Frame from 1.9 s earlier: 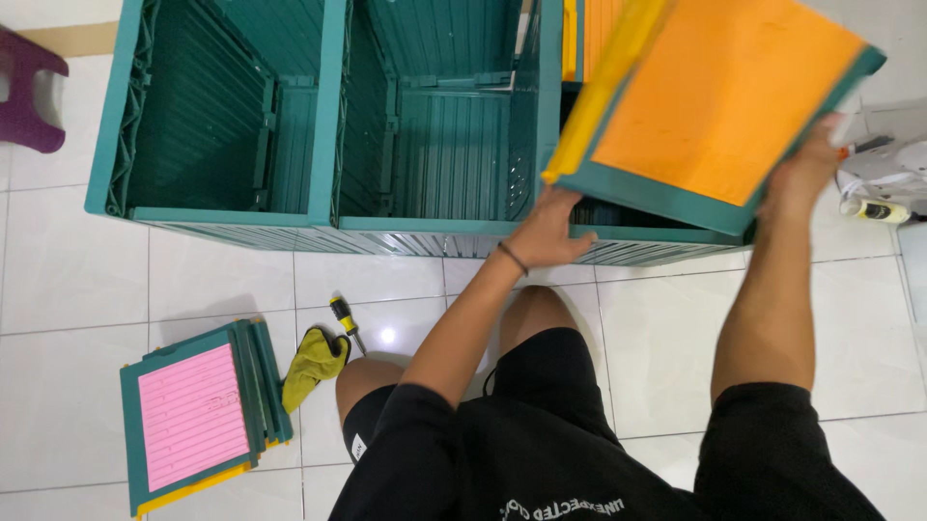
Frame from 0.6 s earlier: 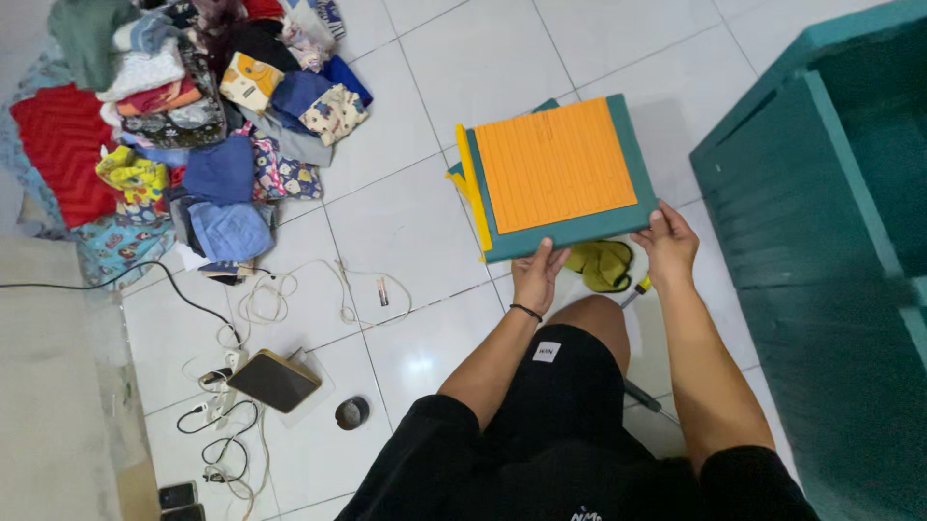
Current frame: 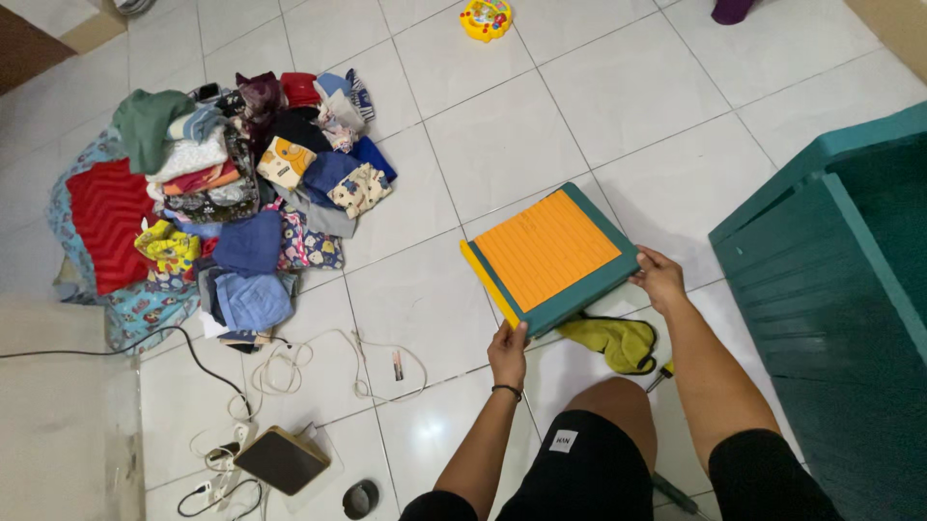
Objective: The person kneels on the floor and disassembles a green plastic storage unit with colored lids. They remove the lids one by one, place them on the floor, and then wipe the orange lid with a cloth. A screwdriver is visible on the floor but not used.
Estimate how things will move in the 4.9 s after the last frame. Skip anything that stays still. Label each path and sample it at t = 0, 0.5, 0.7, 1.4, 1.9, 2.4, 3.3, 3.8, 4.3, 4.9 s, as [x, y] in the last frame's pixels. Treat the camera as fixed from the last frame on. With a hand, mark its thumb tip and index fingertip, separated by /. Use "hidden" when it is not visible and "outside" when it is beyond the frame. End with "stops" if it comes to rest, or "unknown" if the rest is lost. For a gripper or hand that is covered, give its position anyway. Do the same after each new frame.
orange lid with green frame and yellow handle: [550, 256] [533, 254] [533, 252] [545, 227] stops
left hand: [524, 324]/[515, 318] [520, 320]/[501, 315] [518, 317]/[496, 316] [624, 316]/[579, 284] outside outside outside outside outside outside
right hand: [637, 251]/[633, 243] [614, 248]/[619, 235] [614, 245]/[627, 230] [775, 348]/[786, 330] outside outside outside outside outside outside

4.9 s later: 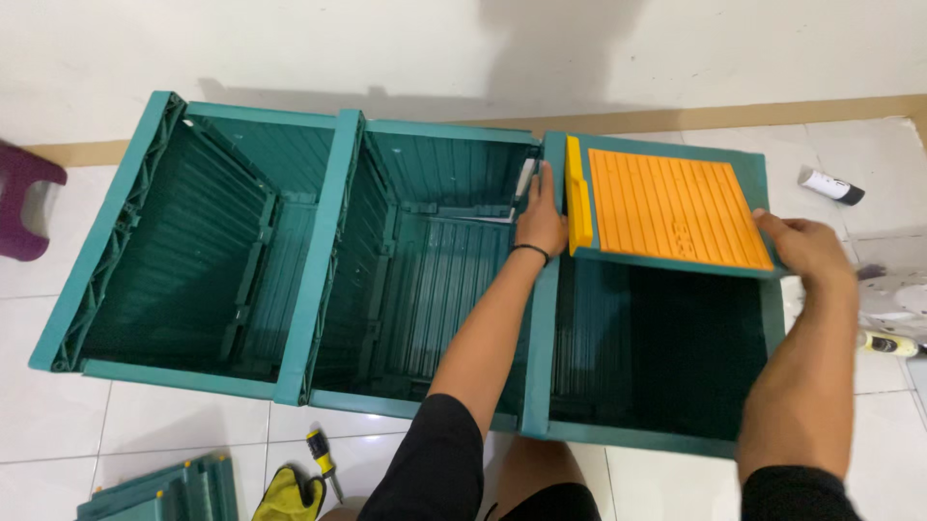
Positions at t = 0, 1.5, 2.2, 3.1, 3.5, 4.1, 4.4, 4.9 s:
orange lid with green frame and yellow handle: [674, 207] [697, 217] [689, 221] [673, 225] [685, 217] [692, 200] [580, 227] [386, 305]
left hand: [560, 220]/[541, 164] [572, 208]/[537, 164] [569, 209]/[538, 162] [564, 203]/[552, 158] [568, 198]/[563, 138] [570, 192]/[557, 158] [490, 248]/[511, 226] [347, 418]/[332, 366]
right hand: [755, 214]/[774, 225] [599, 201]/[602, 199] [601, 217]/[599, 224] [584, 266]/[585, 207] [619, 241]/[608, 209] [656, 244]/[658, 201] [539, 299]/[530, 266] [409, 446]/[374, 406]

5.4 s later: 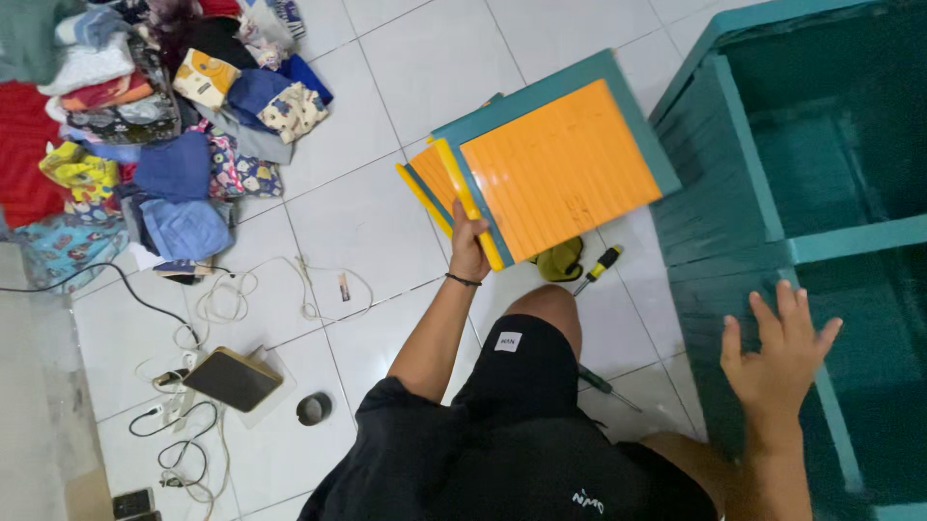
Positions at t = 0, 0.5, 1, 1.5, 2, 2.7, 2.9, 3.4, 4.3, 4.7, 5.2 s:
orange lid with green frame and yellow handle: [553, 166] [469, 165] [469, 168] [501, 163] stops
green plastic storage unit: [811, 268] [811, 268] [811, 268] [811, 268] outside outside outside outside [926, 292] stops
left hand: [483, 225]/[476, 188] [427, 209]/[418, 190] [431, 205]/[413, 205] [452, 221]/[399, 213] [699, 280]/[725, 230] [780, 268]/[830, 231] [796, 299]/[853, 260] [887, 381]/outside [497, 287]/[489, 255] [443, 395]/[419, 366] [522, 305]/[488, 265]
right hand: [735, 324]/[760, 311] [758, 319]/[786, 302] [746, 312]/[767, 297] [802, 384]/[839, 363] outside outside outside [922, 493]/outside [829, 355]/[895, 340] unknown

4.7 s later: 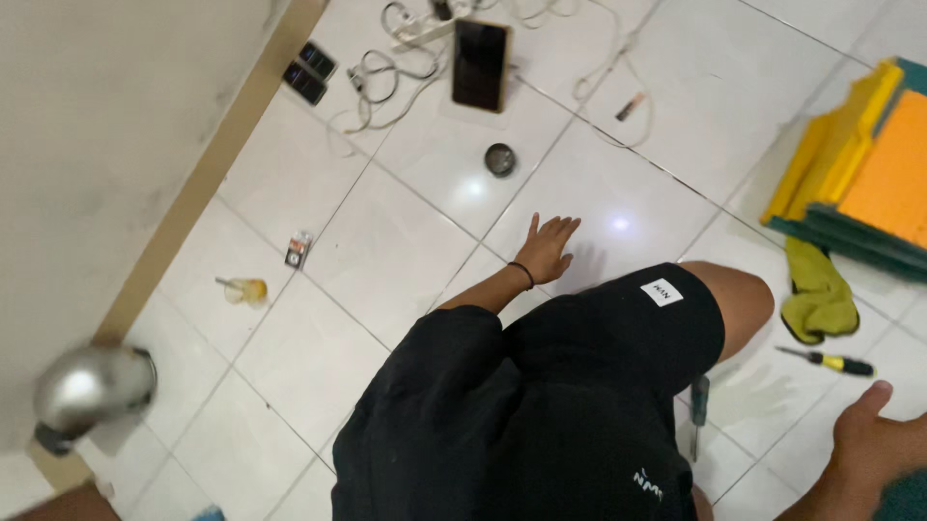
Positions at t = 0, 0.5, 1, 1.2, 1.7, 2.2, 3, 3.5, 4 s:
green plastic storage unit: [905, 499] [905, 499] [905, 499] [905, 499] [905, 499] [905, 499] [905, 499] outside outside
left hand: [571, 257]/[580, 218] [756, 277]/[789, 214] [791, 276]/[828, 214] [838, 320]/[907, 267] [917, 470]/outside [893, 513]/outside outside outside [896, 454]/outside

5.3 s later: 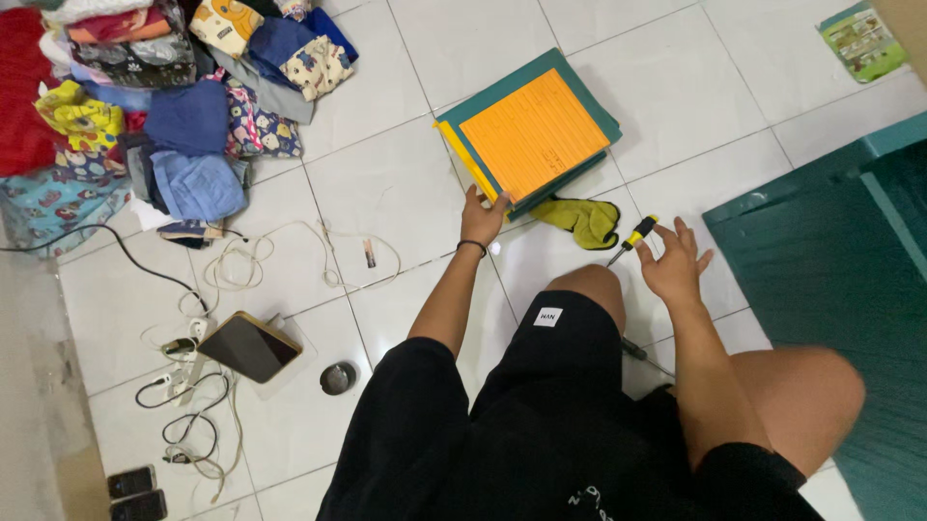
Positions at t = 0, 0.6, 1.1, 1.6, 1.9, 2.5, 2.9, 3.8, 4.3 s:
orange lid with green frame and yellow handle: [530, 136] [518, 139] [480, 245] [465, 296] [469, 294] [483, 295] [481, 308] stops
yellow-green and gray cloth: [579, 221] [562, 227] [584, 219] [567, 228] [594, 250] [554, 289] [558, 267] [544, 278] [540, 317]
left hand: [506, 195]/[471, 187] [475, 173]/[460, 180] [403, 293]/[395, 275] [411, 337]/[401, 326] [417, 332]/[407, 320] [514, 328]/[499, 284] [518, 340]/[501, 296] [518, 348]/[490, 296] [504, 364]/[486, 293]
right hand: [638, 247]/[654, 230] [581, 235]/[598, 227] [588, 226]/[596, 219] [611, 220]/[607, 214] [617, 225]/[611, 224] [537, 305]/[530, 287] [539, 265]/[535, 255] [514, 282]/[512, 271] [514, 320]/[512, 307]

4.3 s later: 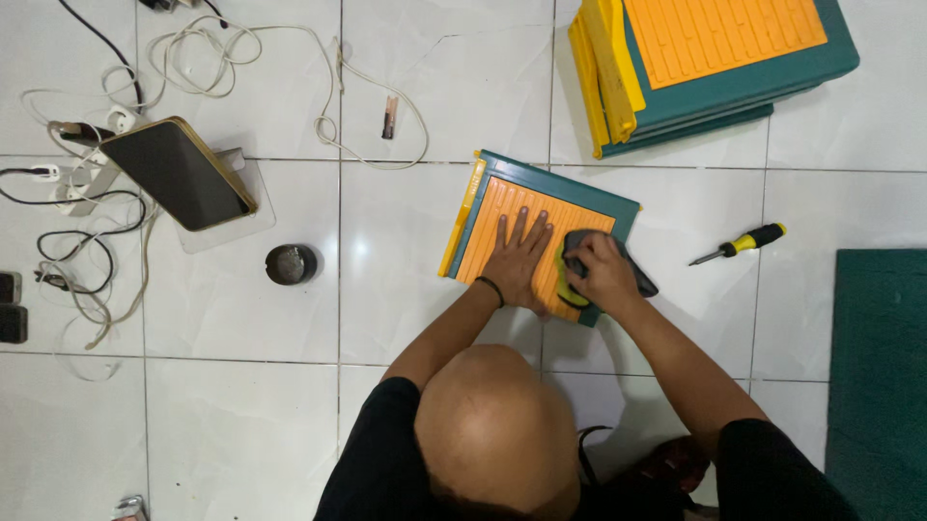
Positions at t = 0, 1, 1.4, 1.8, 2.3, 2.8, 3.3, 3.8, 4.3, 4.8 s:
orange lid with green frame and yellow handle: [537, 240] [539, 238] [537, 240] [542, 232] [541, 232] [544, 230] [546, 242] [545, 257] [548, 247] [553, 256]
yellow-green and gray cloth: [594, 269] [611, 242] [584, 277] [581, 278] [593, 232] [586, 302] [561, 258] [563, 279] [530, 258] [554, 227]
left hand: [541, 316]/[545, 227] [534, 306]/[548, 224] [530, 311]/[547, 226] [533, 304]/[548, 219] [535, 303]/[547, 218] [537, 311]/[536, 216] [481, 245]/[452, 206] [483, 250]/[466, 214] [483, 249]/[466, 211] [473, 239]/[469, 213]
right hand: [569, 269]/[571, 254] [579, 235]/[584, 218] [569, 248]/[573, 235] [559, 256]/[566, 245] [577, 189]/[584, 179] [552, 284]/[556, 268] [537, 221]/[538, 205] [532, 245]/[527, 229] [486, 229]/[484, 208] [527, 180]/[524, 168]

